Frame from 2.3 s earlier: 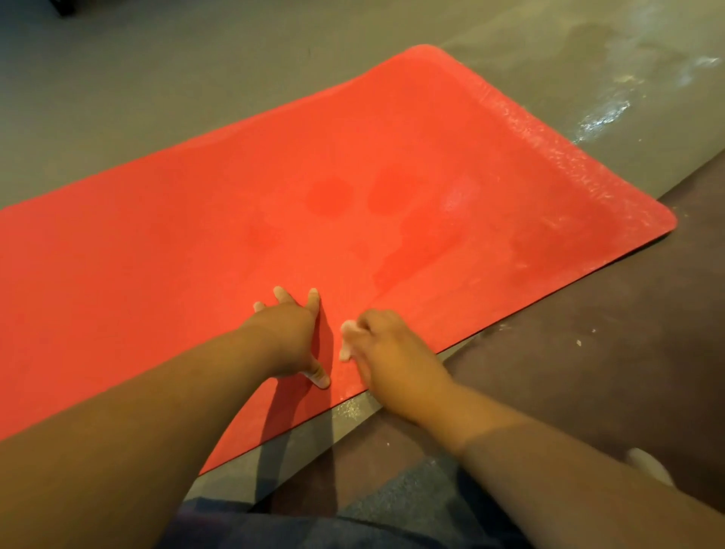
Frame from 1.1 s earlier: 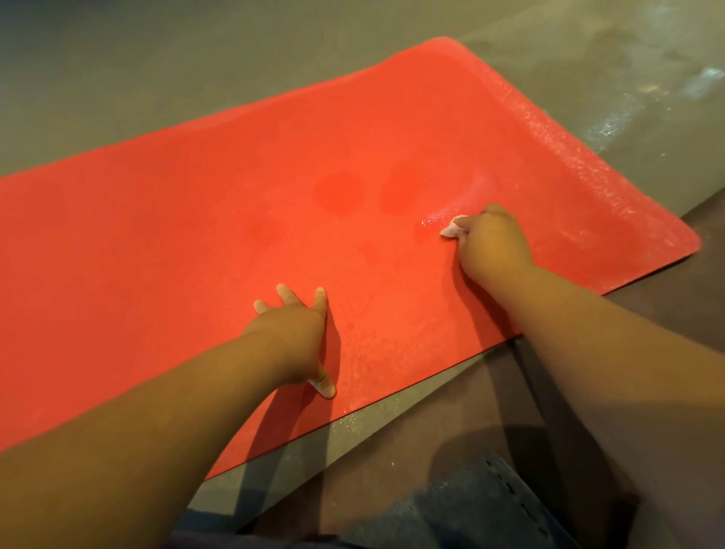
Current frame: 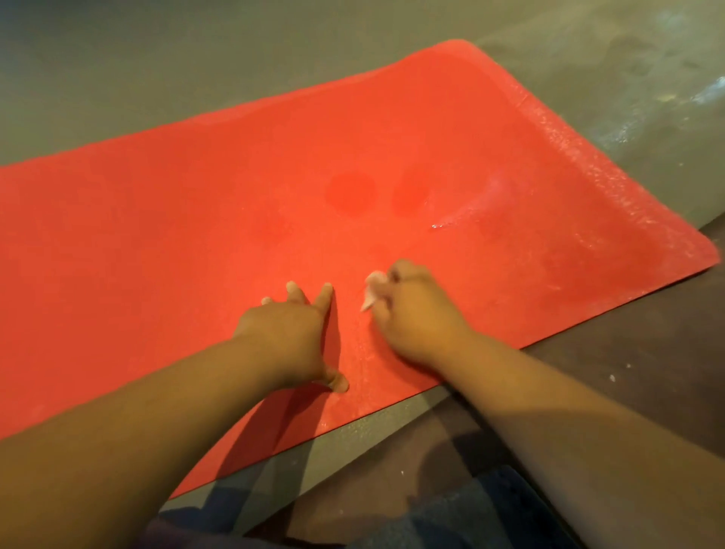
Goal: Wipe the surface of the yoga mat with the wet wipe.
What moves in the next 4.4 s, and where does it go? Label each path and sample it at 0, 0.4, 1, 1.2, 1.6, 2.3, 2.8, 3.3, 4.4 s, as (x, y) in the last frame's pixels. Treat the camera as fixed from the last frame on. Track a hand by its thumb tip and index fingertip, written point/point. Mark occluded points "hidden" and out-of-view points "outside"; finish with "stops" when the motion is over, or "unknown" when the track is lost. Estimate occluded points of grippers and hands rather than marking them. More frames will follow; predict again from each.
crumpled white wet wipe: (373, 289) (375, 311) (290, 233) (385, 286) (336, 251) (351, 263) (278, 297) (249, 302) (224, 271)
left hand: (349, 388)/(328, 277) (365, 313)/(373, 305) (283, 234)/(284, 229) (383, 283)/(381, 282) (331, 253)/(337, 224) (216, 271)/(222, 250) (212, 275)/(212, 248) (209, 270)/(207, 243) (189, 246)/(182, 220)
right hand: (378, 294)/(373, 289) (456, 307)/(436, 285) (444, 314)/(428, 301) (445, 313)/(426, 300) (420, 299)/(404, 280) (356, 259)/(359, 268) (290, 302)/(279, 302) (259, 307)/(250, 308) (232, 276)/(224, 278)

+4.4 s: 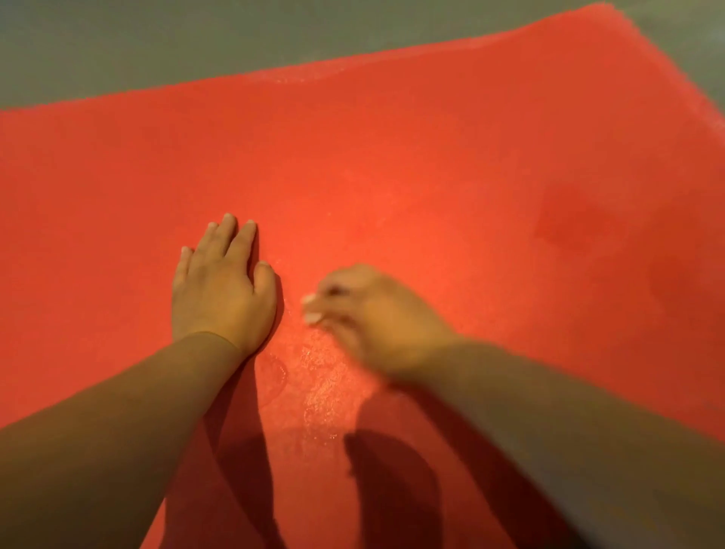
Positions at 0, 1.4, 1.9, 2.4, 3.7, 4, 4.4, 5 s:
crumpled white wet wipe: (310, 309) (298, 218) (276, 214) (271, 198) (395, 60) (302, 68) (250, 84) (336, 59)
left hand: (260, 263)/(246, 219) (251, 224)/(254, 204) (250, 203)/(237, 166) (251, 192)/(239, 154) (232, 94)/(224, 71) (215, 86)/(225, 74) (208, 92)/(219, 84) (201, 98)/(214, 83)
right hand: (321, 318)/(309, 318) (314, 224)/(302, 222) (290, 218)/(278, 219) (280, 199)/(271, 199) (397, 58)/(403, 63) (304, 67)/(312, 69) (254, 76)/(261, 80) (335, 55)/(348, 63)

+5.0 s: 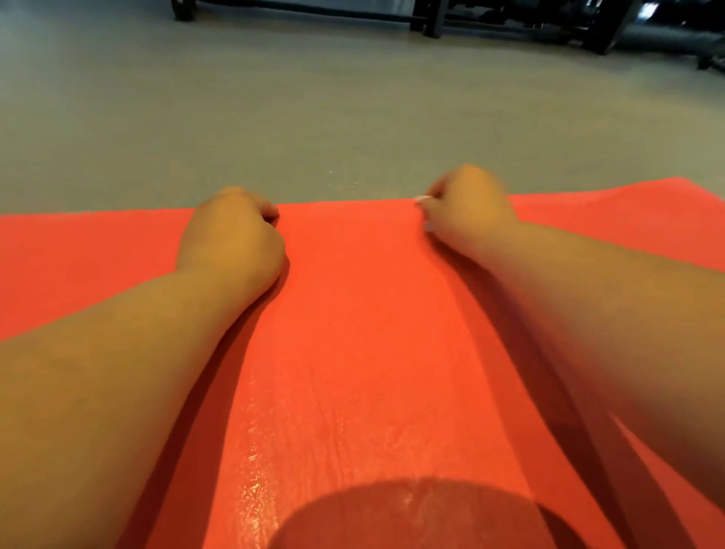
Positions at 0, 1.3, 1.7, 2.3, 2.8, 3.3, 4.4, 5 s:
crumpled white wet wipe: (423, 201) (416, 209) (460, 204) (401, 220) (464, 280) outside hidden hidden
left hand: (252, 230)/(270, 213) (312, 227)/(332, 213) (306, 222)/(329, 210) (309, 227)/(330, 216) (340, 280)/(332, 264) outside/(229, 525) unknown
right hand: (425, 198)/(434, 206) (425, 210)/(419, 209) (473, 209)/(466, 212) (413, 219)/(405, 221) (475, 292)/(458, 292) outside unknown

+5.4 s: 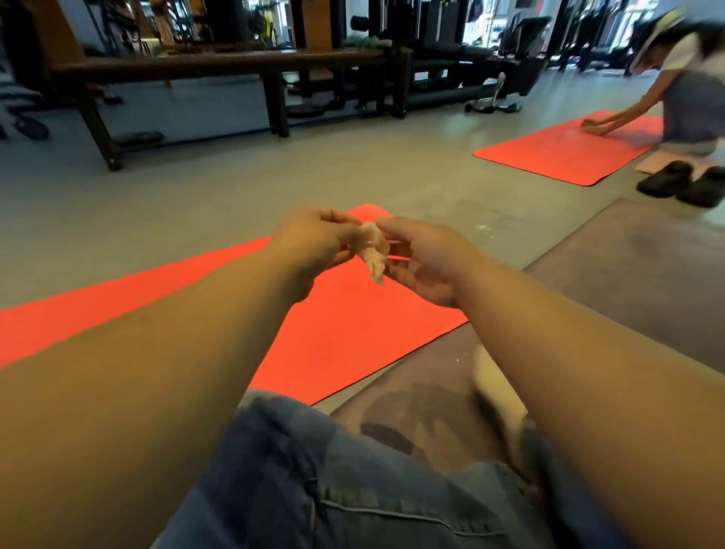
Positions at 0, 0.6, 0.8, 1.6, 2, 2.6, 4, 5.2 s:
crumpled white wet wipe: (373, 249) (417, 315) (403, 343) (387, 347) (396, 341) (433, 328) (479, 297) (463, 294)
left hand: (370, 235)/(363, 227) (370, 316)/(369, 302) (364, 348)/(355, 314) (373, 359)/(362, 314) (373, 358)/(364, 313) (425, 344)/(414, 304) (425, 346)/(420, 300) (425, 345)/(421, 298)
right hand: (370, 235)/(368, 234) (415, 307)/(421, 308) (406, 339)/(409, 339) (389, 344)/(389, 344) (395, 335)/(399, 337) (434, 324)/(436, 326) (483, 293)/(484, 298) (467, 293)/(464, 294)

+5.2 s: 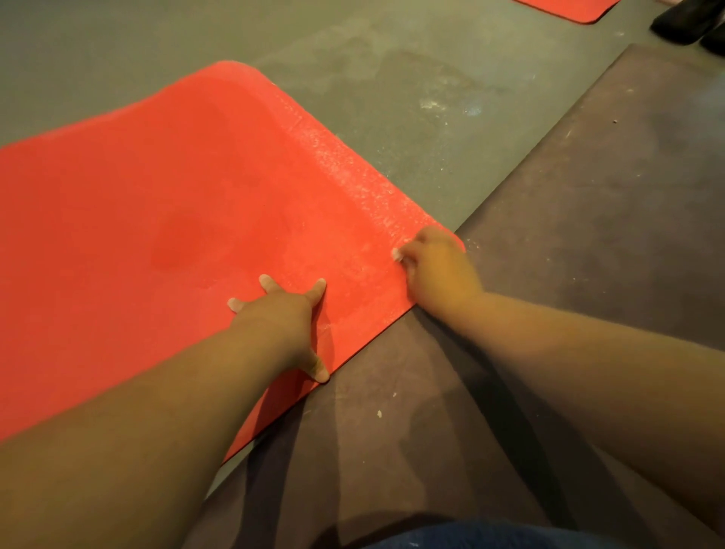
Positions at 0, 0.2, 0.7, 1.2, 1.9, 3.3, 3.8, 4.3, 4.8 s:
crumpled white wet wipe: (398, 255) (363, 301) (302, 320) (248, 350) (408, 224) (278, 217) (271, 222) (233, 221) (173, 236)
left hand: (325, 379)/(321, 271) (317, 381)/(315, 276) (216, 415)/(207, 299) (188, 415)/(181, 293) (184, 404)/(190, 286) (145, 355)/(129, 268) (142, 352)/(131, 262) (113, 346)/(107, 253) (120, 342)/(100, 250)
right hand: (405, 255)/(400, 253) (372, 299)/(366, 298) (314, 320)/(307, 316) (264, 349)/(249, 348) (418, 227)/(420, 232) (287, 219)/(288, 219) (280, 227)/(276, 224) (245, 221)/(243, 220) (180, 235)/(175, 233)

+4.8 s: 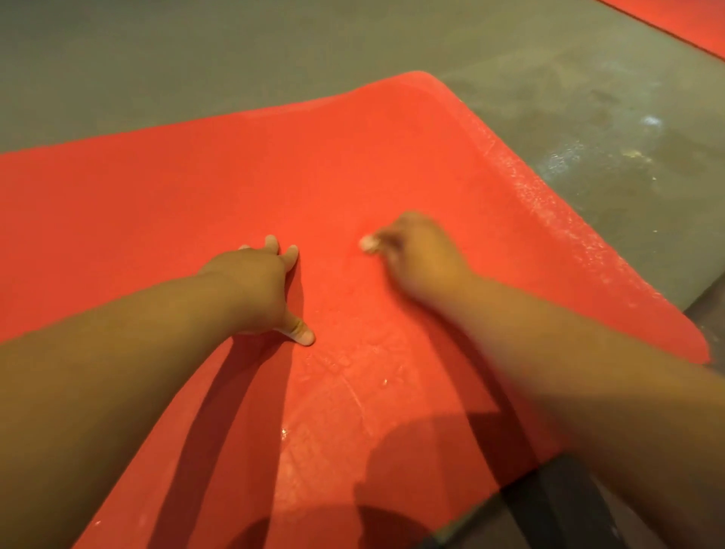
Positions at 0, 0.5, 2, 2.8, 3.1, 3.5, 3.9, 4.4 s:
crumpled white wet wipe: (369, 243) (342, 249) (613, 300) (630, 295) (612, 248) (631, 304) (581, 254) (535, 211)
left hand: (308, 346)/(295, 241) (312, 343)/(299, 240) (582, 331)/(568, 257) (597, 313)/(557, 254) (597, 313)/(559, 254) (598, 311)/(559, 253) (598, 310)/(558, 253) (527, 228)/(516, 218)
right hand: (380, 244)/(370, 240) (347, 245)/(345, 244) (628, 303)/(618, 300) (639, 292)/(625, 290) (615, 245)/(609, 241) (632, 301)/(624, 301) (589, 251)/(576, 253) (547, 204)/(535, 200)

